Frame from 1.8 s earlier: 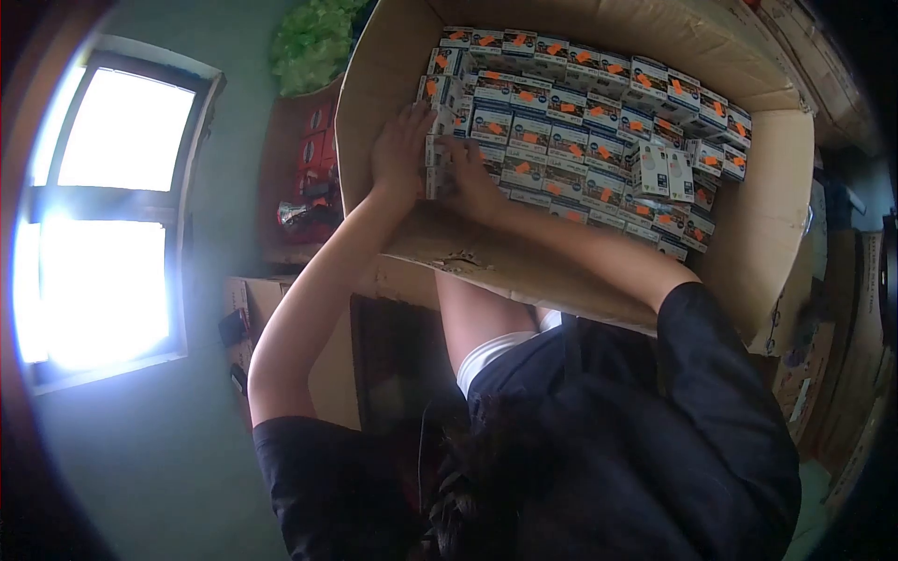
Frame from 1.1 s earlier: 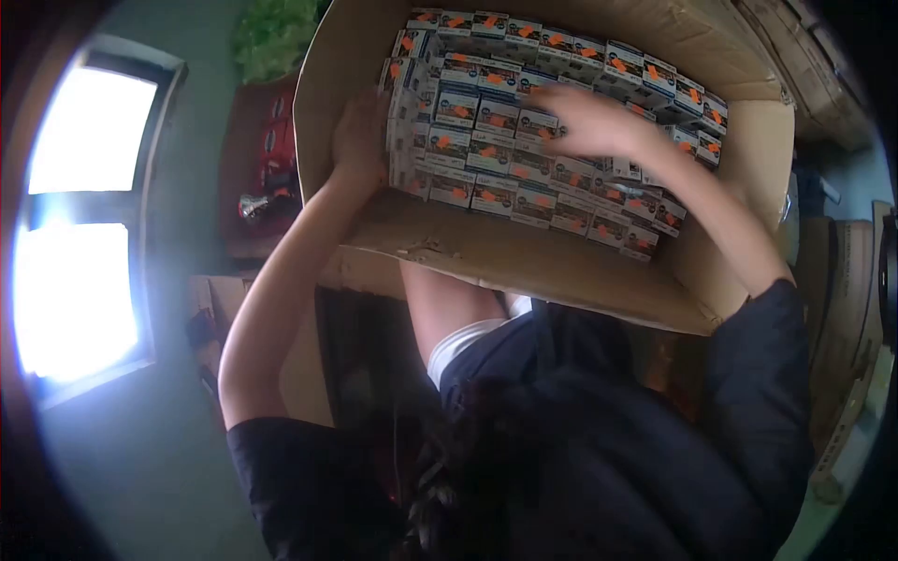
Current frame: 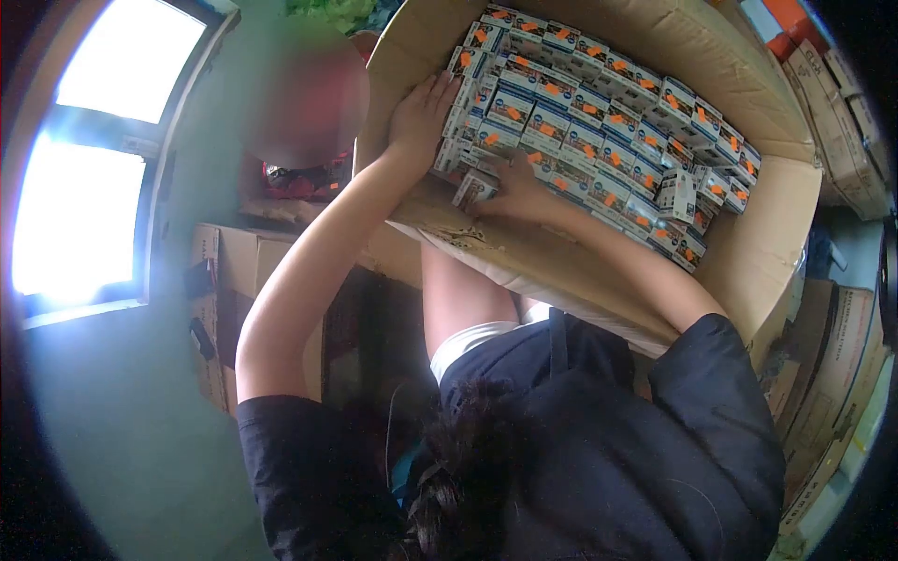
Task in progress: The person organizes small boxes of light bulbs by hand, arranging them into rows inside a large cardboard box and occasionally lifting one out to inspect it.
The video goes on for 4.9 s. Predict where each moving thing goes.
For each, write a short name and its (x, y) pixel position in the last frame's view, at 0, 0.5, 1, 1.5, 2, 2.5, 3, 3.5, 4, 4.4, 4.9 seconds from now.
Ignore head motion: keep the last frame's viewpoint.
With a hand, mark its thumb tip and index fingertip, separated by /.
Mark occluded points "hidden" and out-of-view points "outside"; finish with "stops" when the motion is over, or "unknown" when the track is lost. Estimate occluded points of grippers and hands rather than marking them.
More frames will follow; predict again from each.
left hand: (426, 140)/(454, 82) (437, 126)/(464, 87) (437, 141)/(468, 90) (445, 128)/(474, 92) (437, 122)/(467, 90) (434, 135)/(459, 100) (437, 131)/(456, 103) (436, 132)/(467, 92) (441, 141)/(489, 113) stops
right hand: (477, 201)/(485, 152) (482, 43)/(459, 44) (507, 51)/(465, 47) (496, 91)/(452, 70) (497, 73)/(455, 62) (481, 123)/(434, 96) (486, 117)/(439, 95) (490, 208)/(455, 177) (476, 209)/(461, 165) (501, 55)/(457, 41) (500, 53)/(460, 44)

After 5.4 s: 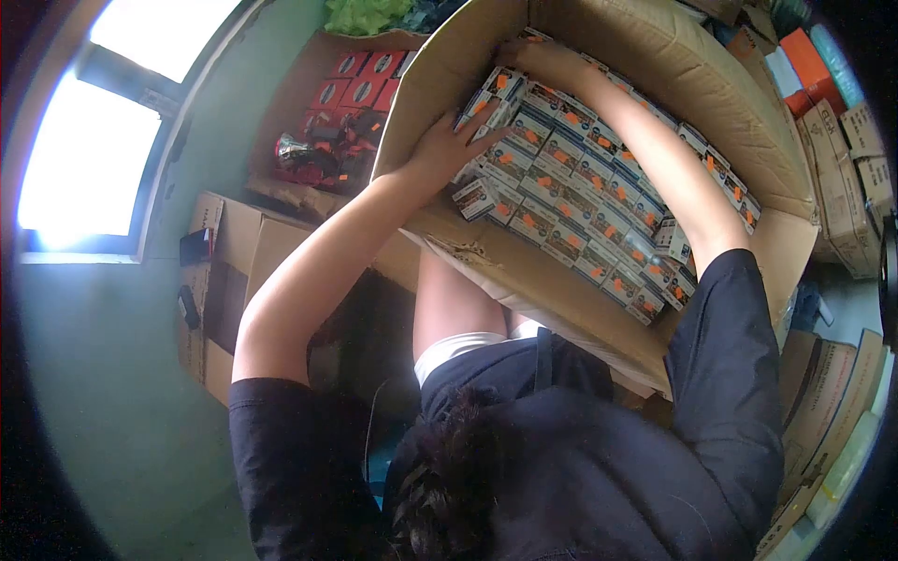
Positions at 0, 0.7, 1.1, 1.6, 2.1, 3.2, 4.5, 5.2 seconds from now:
right hand: (530, 70)/(493, 62) (519, 97)/(485, 77) (514, 213)/(486, 171) (488, 230)/(483, 185) (474, 209)/(474, 183) (505, 194)/(485, 172) (487, 223)/(473, 192) (460, 207)/(452, 172)

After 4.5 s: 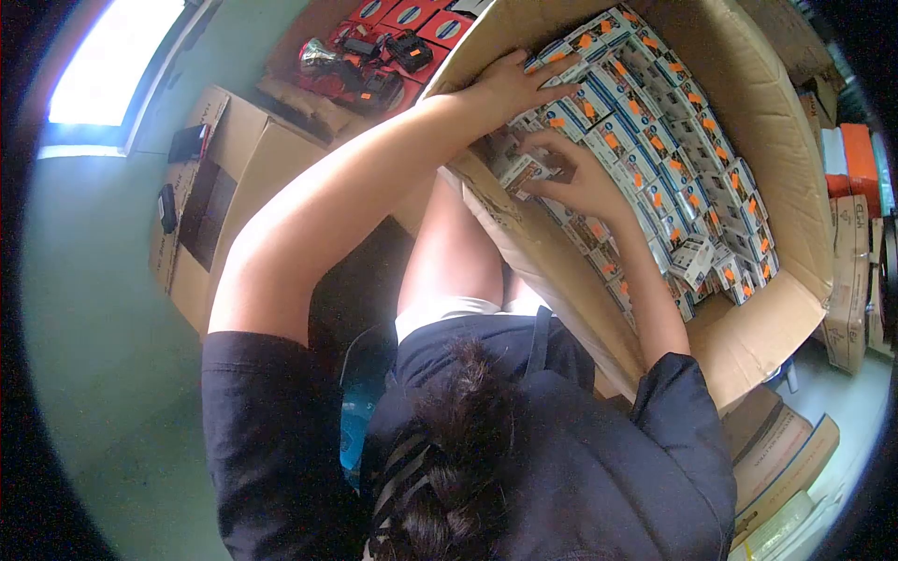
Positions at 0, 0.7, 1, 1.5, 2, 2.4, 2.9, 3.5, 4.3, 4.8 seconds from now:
small light bulb box with orange sticker: (523, 173) (508, 154) (499, 150) (496, 146) (495, 142) (499, 138) (498, 139) (497, 139) hidden hidden
left hand: (516, 95)/(576, 90) (501, 102)/(580, 90) (498, 100)/(578, 92) (513, 97)/(582, 93) (507, 95)/(581, 93) (502, 89)/(582, 95) (519, 87)/(585, 101) (559, 96)/(581, 45) (555, 7)/outside (450, 132)/(444, 64)
right hand: (527, 188)/(521, 150) (505, 162)/(506, 122) (496, 151)/(508, 123) (502, 166)/(502, 117) (499, 139)/(497, 112) (503, 163)/(500, 132) (479, 160)/(468, 129) (506, 144)/(508, 110) (480, 105)/(488, 81) (485, 97)/(492, 82)

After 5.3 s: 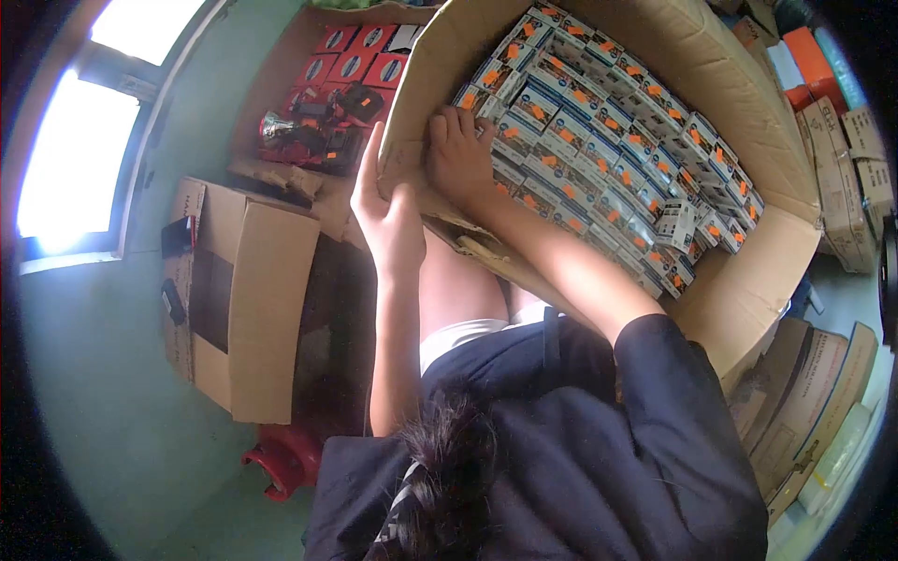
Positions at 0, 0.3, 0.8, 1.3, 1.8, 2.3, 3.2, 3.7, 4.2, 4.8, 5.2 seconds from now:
left hand: (407, 186)/(383, 123) (405, 184)/(385, 120) (407, 187)/(386, 121) (407, 189)/(386, 120) (413, 186)/(392, 121) (413, 188)/(389, 124) (361, 135)/(369, 115) (416, 32)/(458, 47) (450, 41)/(470, 65) (397, 43)/(396, 28) (409, 191)/(385, 130)
right hand: (433, 141)/(436, 126) (487, 100)/(491, 94) (454, 184)/(473, 180) (462, 182)/(484, 178) (458, 104)/(482, 63) (468, 87)/(483, 55) (715, 222)/(728, 186) (774, 291)/(757, 277) (775, 275)/(760, 264) (830, 299)/(828, 284) (556, 197)/(522, 150)

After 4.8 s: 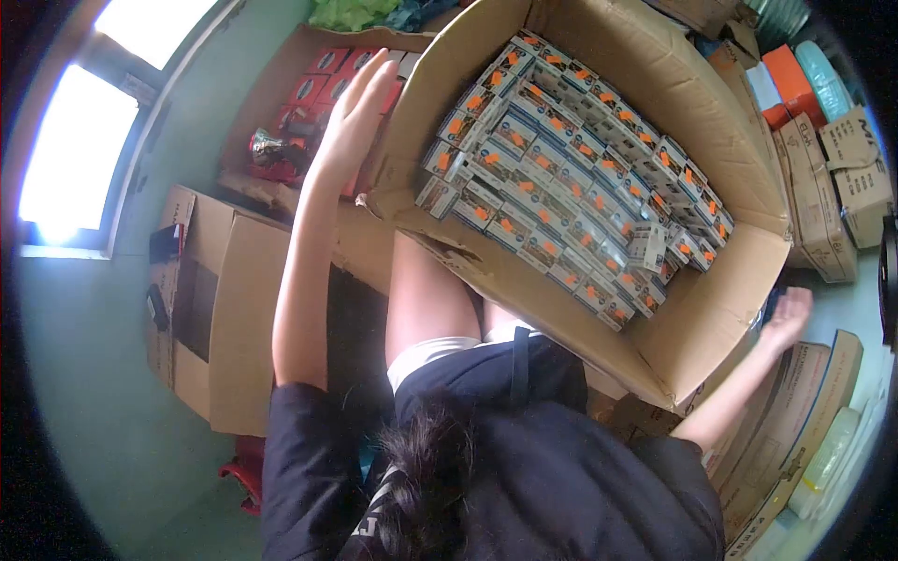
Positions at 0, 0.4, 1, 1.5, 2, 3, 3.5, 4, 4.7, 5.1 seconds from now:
left hand: (390, 68)/(388, 54) (392, 207)/(373, 148) (391, 211)/(372, 154) (391, 211)/(371, 155) (390, 212)/(372, 155) (391, 211)/(374, 149) (389, 210)/(373, 152) (387, 214)/(373, 153) (387, 213)/(374, 154) (390, 208)/(374, 154)
right hand: (807, 303)/(804, 289) (528, 214)/(497, 169) (454, 199)/(414, 176) (453, 184)/(417, 172) (449, 183)/(418, 173) (443, 190)/(420, 189) (446, 202)/(422, 195) (686, 281)/(684, 230) (697, 262)/(686, 225) (694, 261)/(701, 231)

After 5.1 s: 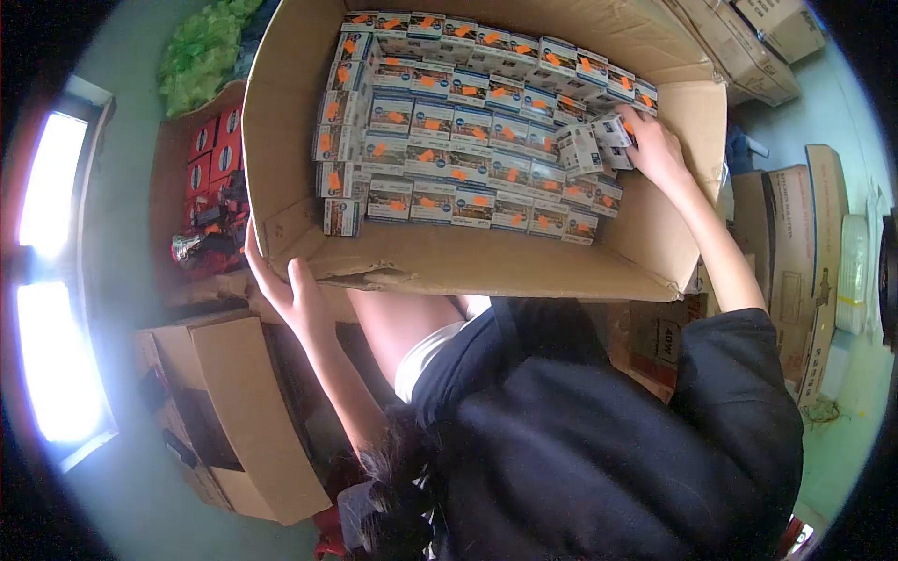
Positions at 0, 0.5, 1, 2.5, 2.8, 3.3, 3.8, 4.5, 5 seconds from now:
small light bulb box with orange sticker: (613, 133) (631, 156) (613, 232) (581, 233) (579, 235) (577, 236) (575, 227) (627, 225) (604, 234)
right hand: (631, 144)/(624, 111) (635, 166)/(643, 132) (619, 228)/(619, 206) (584, 230)/(583, 231) (586, 232)/(577, 228) (584, 234)/(568, 227) (581, 224)/(568, 216) (623, 219)/(627, 204) (590, 222)/(608, 214)

